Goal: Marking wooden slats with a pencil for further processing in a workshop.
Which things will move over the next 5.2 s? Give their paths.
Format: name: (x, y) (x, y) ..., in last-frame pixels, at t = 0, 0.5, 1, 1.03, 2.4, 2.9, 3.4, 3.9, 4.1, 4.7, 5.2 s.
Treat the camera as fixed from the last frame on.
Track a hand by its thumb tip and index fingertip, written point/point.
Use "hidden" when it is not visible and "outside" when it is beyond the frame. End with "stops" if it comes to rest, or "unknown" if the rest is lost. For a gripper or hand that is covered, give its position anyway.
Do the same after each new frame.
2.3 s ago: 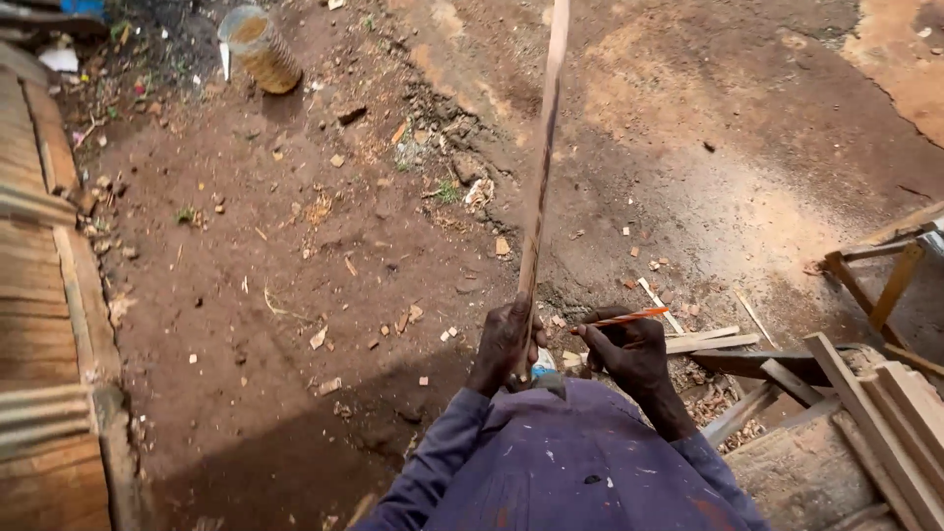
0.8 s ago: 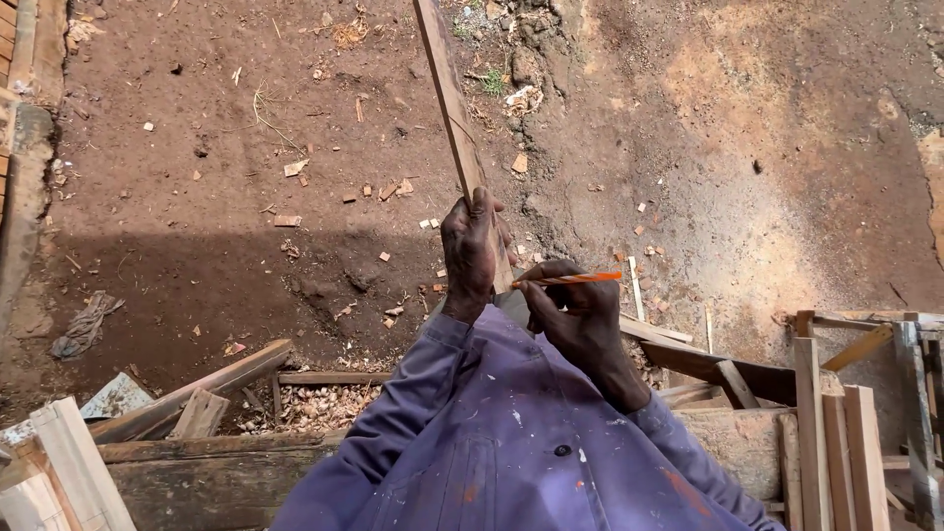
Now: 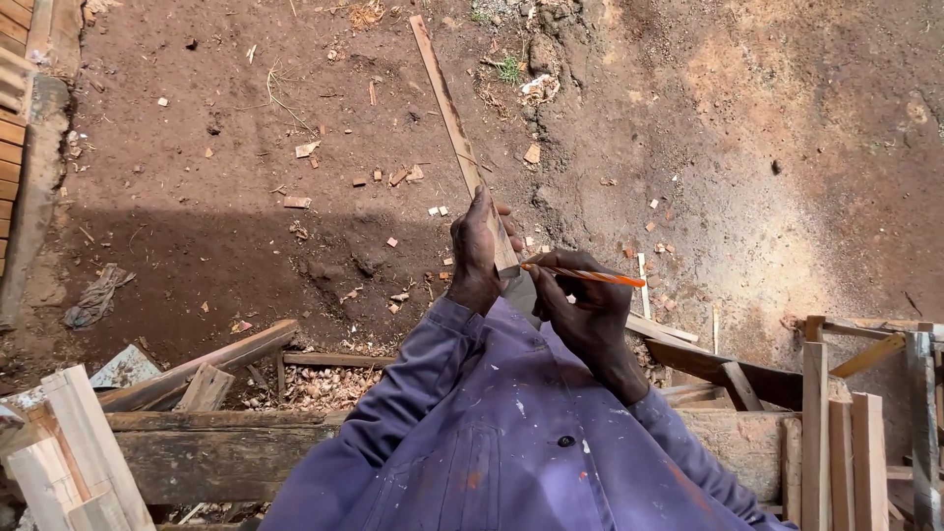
orange striped pencil: (584, 274) (576, 286) (593, 279) (596, 275) (578, 226) (574, 251) (588, 221) (526, 206) (528, 207) (535, 219) (559, 178)
wooden slat with dark reddish streaks: (463, 152) (459, 172) (450, 174) (450, 172) (576, 262) (549, 310) (532, 310) (522, 307) (524, 304) (528, 306) (534, 298)
left hand: (480, 187)/(506, 211) (475, 194)/(505, 214) (467, 191)/(496, 213) (470, 193)/(497, 216) (507, 323)/(484, 327) (469, 281)/(504, 279) (467, 249)/(485, 239) (493, 237)/(488, 241) (498, 242)/(492, 242) (502, 248)/(500, 232) (529, 257)/(525, 239)
right hand: (532, 269)/(536, 265) (528, 270)/(532, 271) (541, 268)/(546, 265) (541, 264)/(548, 261) (540, 227)/(541, 225) (545, 259)/(545, 258) (524, 222)/(531, 220) (468, 215)/(469, 212) (472, 214)/(470, 212) (482, 227)/(482, 224) (485, 199)/(493, 195)

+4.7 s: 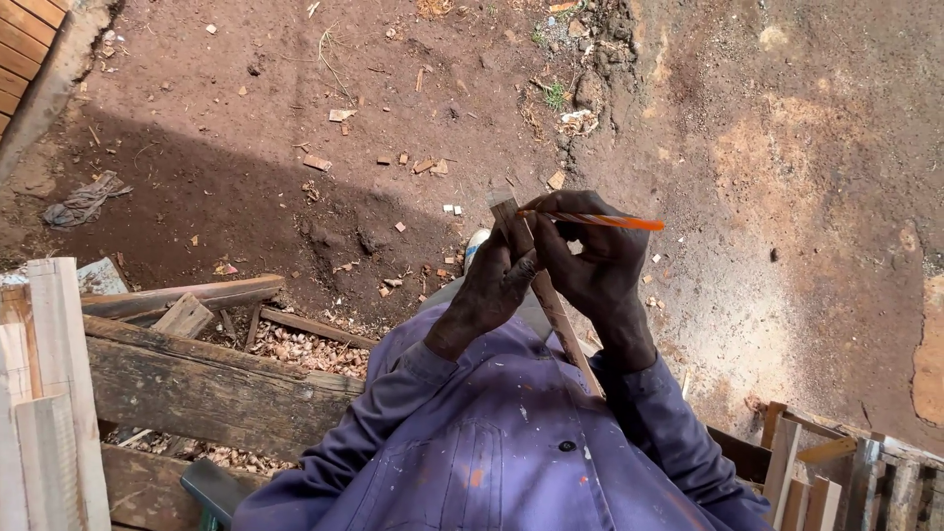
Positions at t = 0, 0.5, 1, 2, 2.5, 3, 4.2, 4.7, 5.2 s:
orange striped pencil: (593, 220) (636, 184) (642, 196) (690, 260) (710, 298) (696, 192) (839, 176) (822, 207) (896, 192)
wooden slat with dark reddish streaks: (552, 305) (557, 299) (573, 323) (519, 281) (572, 239) (581, 244) (579, 177) (581, 198) (593, 207)
left hand: (543, 243)/(542, 228) (565, 259)/(563, 242) (583, 283)/(576, 260) (424, 203)/(447, 216) (342, 252)/(394, 239) (411, 249)/(424, 277) (557, 216)/(535, 237) (571, 230)/(544, 241) (571, 242)/(533, 261)
right hand: (538, 215)/(541, 211) (557, 186)/(566, 184) (581, 238)/(577, 232) (639, 249)/(645, 252) (691, 256)/(693, 257) (709, 206)/(702, 186) (800, 111)/(796, 111) (796, 138)/(791, 138) (855, 120)/(844, 127)

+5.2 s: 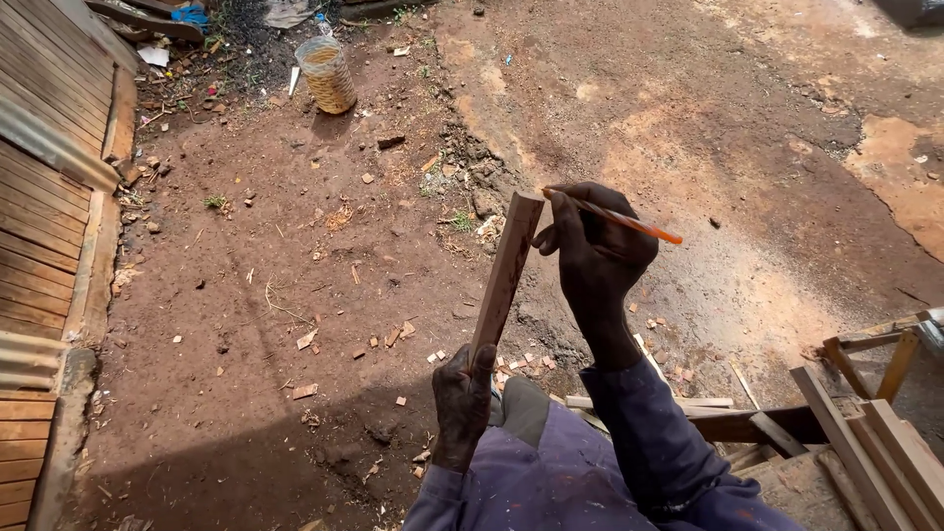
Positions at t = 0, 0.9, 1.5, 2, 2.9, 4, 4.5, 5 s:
orange striped pencil: (614, 217) (582, 337) (565, 344) (563, 336) (546, 386) (577, 358) (552, 397) (551, 403)
wooden slat with dark reddish streaks: (493, 317) (483, 383) (488, 389) (495, 388) (461, 431) (488, 361) (457, 334) (445, 340)
left hand: (491, 355)/(481, 384) (513, 372)/(494, 383) (513, 381)/(503, 384) (512, 381)/(503, 387) (562, 457)/(559, 446) (515, 368)/(516, 371) (478, 348)/(496, 350) (464, 349)/(479, 351)
right hand: (555, 197)/(556, 202) (531, 356)/(538, 352) (518, 356)/(521, 356) (516, 346)/(519, 346) (529, 426)/(525, 419) (543, 368)/(546, 366) (520, 425)/(523, 421) (514, 422)/(516, 420)

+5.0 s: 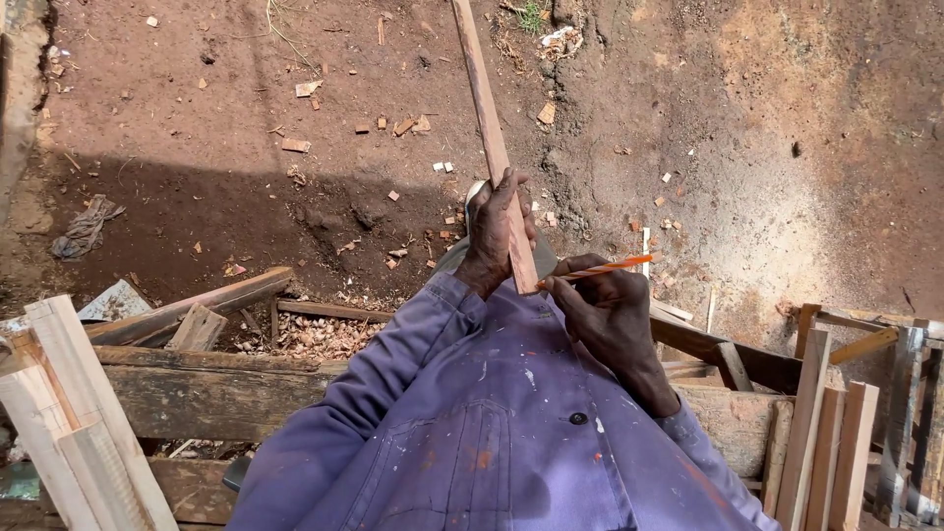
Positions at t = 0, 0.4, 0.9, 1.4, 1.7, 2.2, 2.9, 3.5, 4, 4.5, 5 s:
orange striped pencil: (597, 270) (592, 268) (596, 275) (589, 276) (590, 278) (600, 272) (588, 281) (578, 270) (662, 262) (725, 335) (720, 357)
wooden slat with dark reddish streaks: (494, 148) (490, 150) (477, 170) (483, 179) (477, 181) (488, 196) (480, 193) (481, 191) (603, 196) (726, 250) (727, 281)
left hand: (514, 168)/(527, 177) (506, 167)/(523, 178) (489, 176)/(509, 190) (493, 182)/(513, 198) (485, 185)/(505, 199) (494, 189)/(508, 207) (485, 185)/(498, 201) (470, 187)/(483, 202) (561, 230)/(560, 241) (640, 255)/(623, 251) (642, 266)/(636, 261)
right hand: (547, 272)/(549, 270) (546, 275)/(547, 276) (546, 268)/(550, 264) (540, 267)/(545, 264) (543, 268)/(545, 265) (548, 260)/(553, 257) (543, 268)/(545, 264) (546, 256)/(547, 249) (639, 253)/(640, 242) (708, 307)/(708, 304) unknown

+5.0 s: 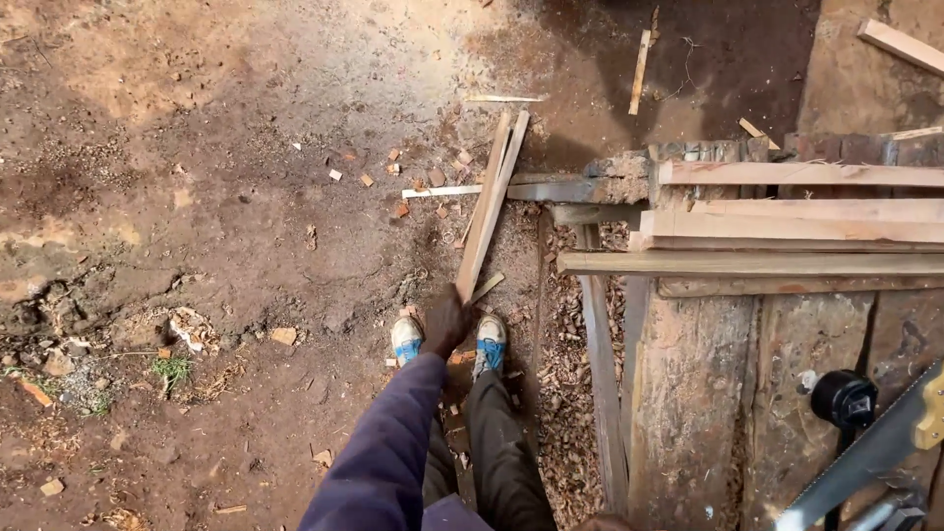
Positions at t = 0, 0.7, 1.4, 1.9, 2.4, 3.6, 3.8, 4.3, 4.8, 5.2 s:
orange striped pencil: (640, 522) (678, 513) (756, 525) outside outside outside outside outside outside outside
wooden slat with dark reddish streaks: (482, 211) (691, 445) stops
pale wooden slat with a knot: hidden outside outside outside (675, 441) (803, 509) (767, 458) (754, 469) (724, 417) (707, 401)
left hand: (471, 305)/(464, 305) (535, 317)/(530, 320) (708, 282)/(707, 261) outside outside outside outside outside (723, 482)/(721, 489) (690, 457)/(695, 463)

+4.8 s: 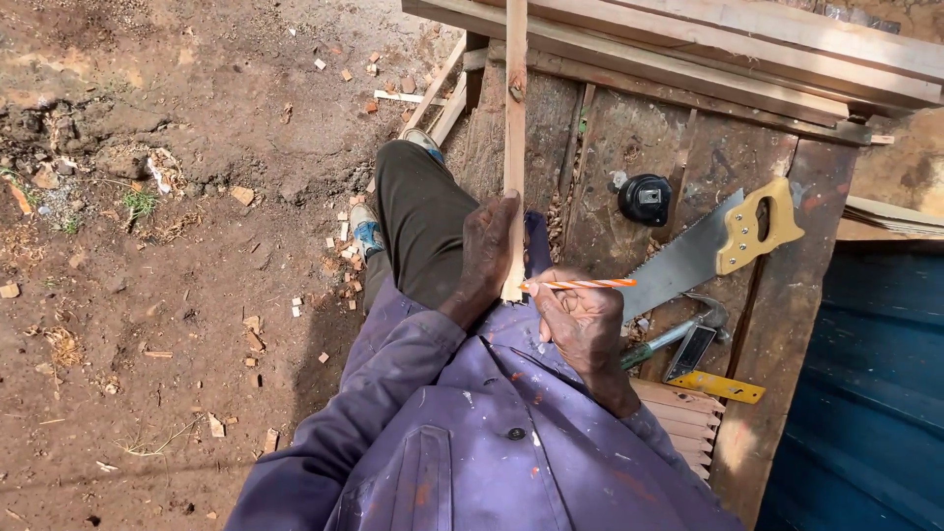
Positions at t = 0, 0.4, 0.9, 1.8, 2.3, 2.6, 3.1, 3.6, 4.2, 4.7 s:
orange striped pencil: (578, 285) (574, 285) (575, 283) (647, 315) (655, 320) (657, 301) (634, 250) (618, 198) (670, 98) (641, 121)
pale wooden slat with a knot: (515, 133) (516, 141) (516, 146) (529, 75) (535, 72) (536, 67) (508, 105) outside (414, 197) (445, 201)
left hand: (509, 196)/(514, 218) (498, 195)/(509, 216) (502, 194)/(510, 217) (523, 139)/(560, 150) (533, 127)/(558, 131) (534, 125)/(564, 136) (510, 197)/(509, 222) (384, 221)/(381, 223) (406, 217)/(405, 256) (439, 220)/(429, 254)
right hand: (531, 288)/(530, 281) (530, 286)/(525, 278) (531, 284)/(526, 276) (577, 278)/(588, 266) (591, 269)/(598, 265) (591, 268)/(595, 265) (573, 233)/(579, 223) (561, 196)/(559, 202) (603, 80)/(597, 88) (587, 90)/(580, 92)

